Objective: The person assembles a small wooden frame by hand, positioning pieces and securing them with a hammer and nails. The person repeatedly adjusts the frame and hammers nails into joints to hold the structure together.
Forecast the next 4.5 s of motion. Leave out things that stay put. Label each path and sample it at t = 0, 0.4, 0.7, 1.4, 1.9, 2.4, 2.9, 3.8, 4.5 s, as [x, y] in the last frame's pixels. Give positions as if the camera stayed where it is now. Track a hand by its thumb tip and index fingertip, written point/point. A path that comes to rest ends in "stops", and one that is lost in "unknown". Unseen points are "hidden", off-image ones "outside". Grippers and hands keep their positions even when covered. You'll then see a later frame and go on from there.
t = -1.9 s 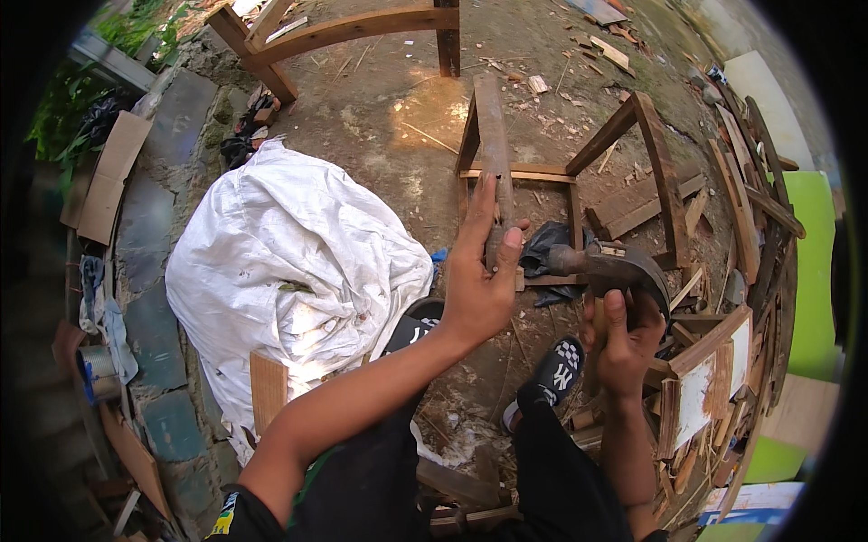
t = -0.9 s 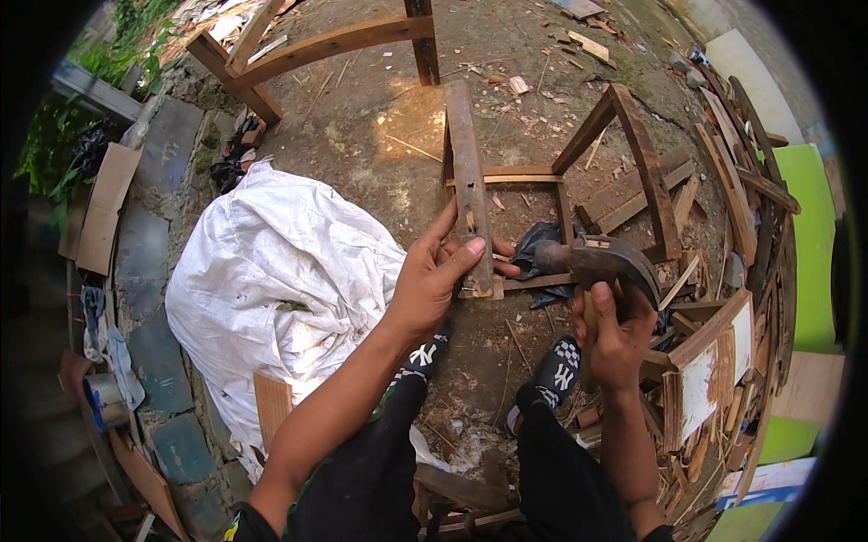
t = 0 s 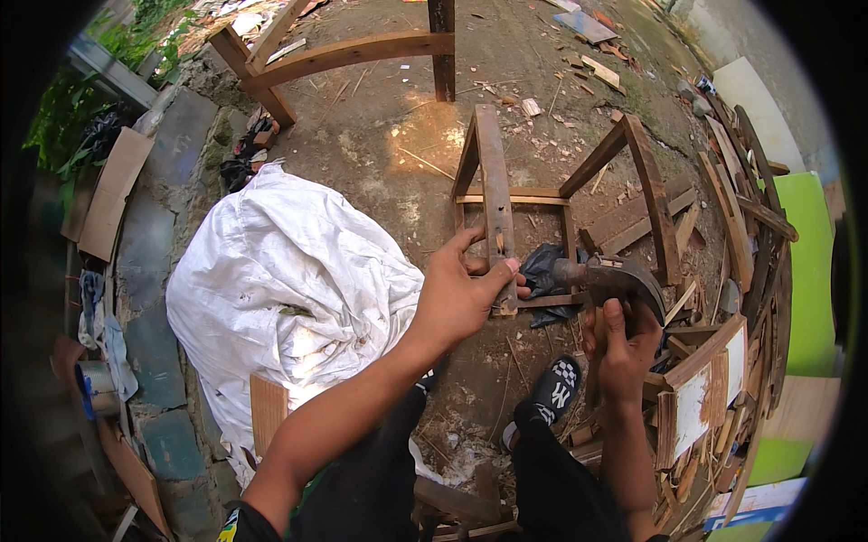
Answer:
claw hammer with wooden handle: [608, 291] [615, 80] [547, 85] [525, 82] [520, 80] [612, 227] [620, 273] [569, 280] [517, 302]
small wooden frame: [559, 207] [536, 203] [538, 198] [537, 200] [534, 195] [526, 193] [544, 203] [548, 202] [553, 204]
left hand: [516, 261]/[494, 234] [524, 271]/[499, 240] [520, 271]/[497, 240] [520, 268]/[501, 239] [521, 268]/[503, 241] [480, 304]/[489, 244] [499, 322]/[516, 286] [495, 312]/[511, 271] [497, 232]/[490, 229]
right hand: [611, 296]/[599, 297] [610, 92]/[604, 81] [533, 88]/[540, 80] [512, 85]/[521, 77] [521, 84]/[527, 74] [619, 216]/[610, 222] [625, 271]/[615, 271] [555, 281]/[562, 271] [478, 311]/[498, 284]

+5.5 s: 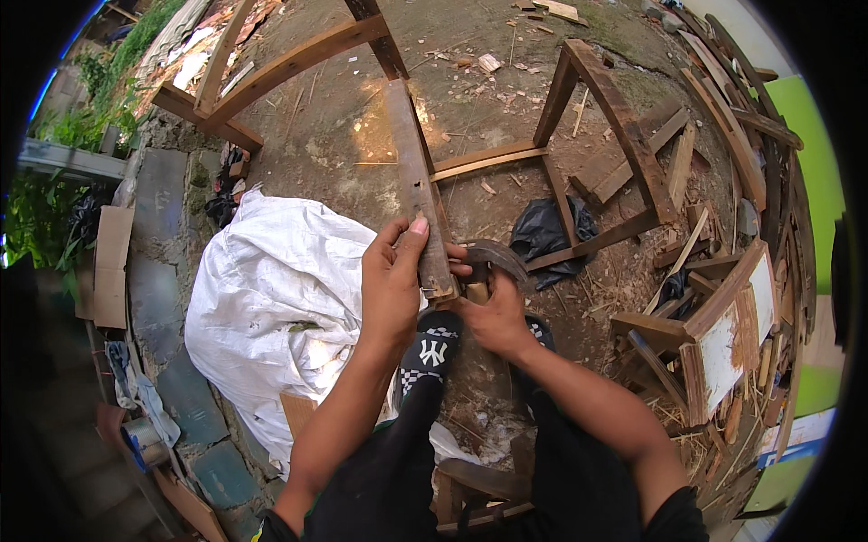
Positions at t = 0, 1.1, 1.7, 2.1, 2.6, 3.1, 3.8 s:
claw hammer with wooden handle: [483, 276] [534, 270] [551, 252] [536, 236] [563, 201] [606, 183] [561, 196]
small wooden frame: [529, 163] [525, 161] [496, 162] stops
left hand: [419, 219]/[438, 224] [429, 223]/[467, 211] [441, 223]/[463, 198] [443, 228]/[466, 204] [446, 226]/[465, 201] [447, 224]/[467, 208] [447, 228]/[466, 213]
right hand: [444, 298]/[453, 260] [511, 282]/[518, 258] [542, 271]/[537, 221] [526, 264]/[515, 207] [551, 232]/[550, 146] [558, 231]/[559, 135] [541, 240]/[543, 153]

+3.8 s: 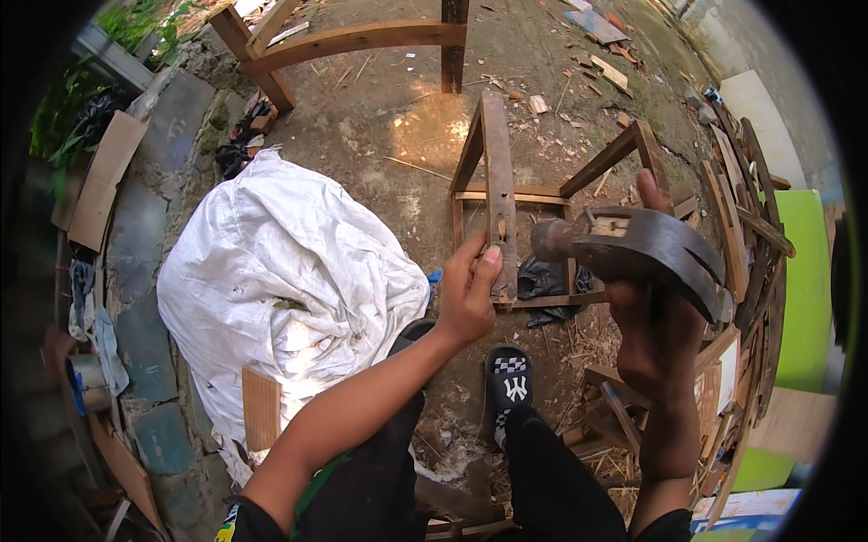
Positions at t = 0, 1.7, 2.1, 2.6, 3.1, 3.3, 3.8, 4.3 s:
claw hammer with wooden handle: [635, 257] [678, 280] [652, 264] [723, 275] [556, 304] [639, 297] [579, 345] [559, 379]
left hand: [494, 251]/[508, 241] [489, 260]/[505, 243] [470, 260]/[498, 235] [478, 263]/[502, 234] [478, 267]/[496, 235] [478, 262]/[500, 237] [501, 257]/[511, 243] [437, 230]/[456, 221]
right hand: [610, 287]/[630, 221] [592, 315]/[613, 253] [615, 307]/[640, 250] [632, 306]/[659, 240] [558, 327]/[562, 257] [569, 313]/[592, 247] [565, 347]/[578, 326] [635, 322]/[621, 309]

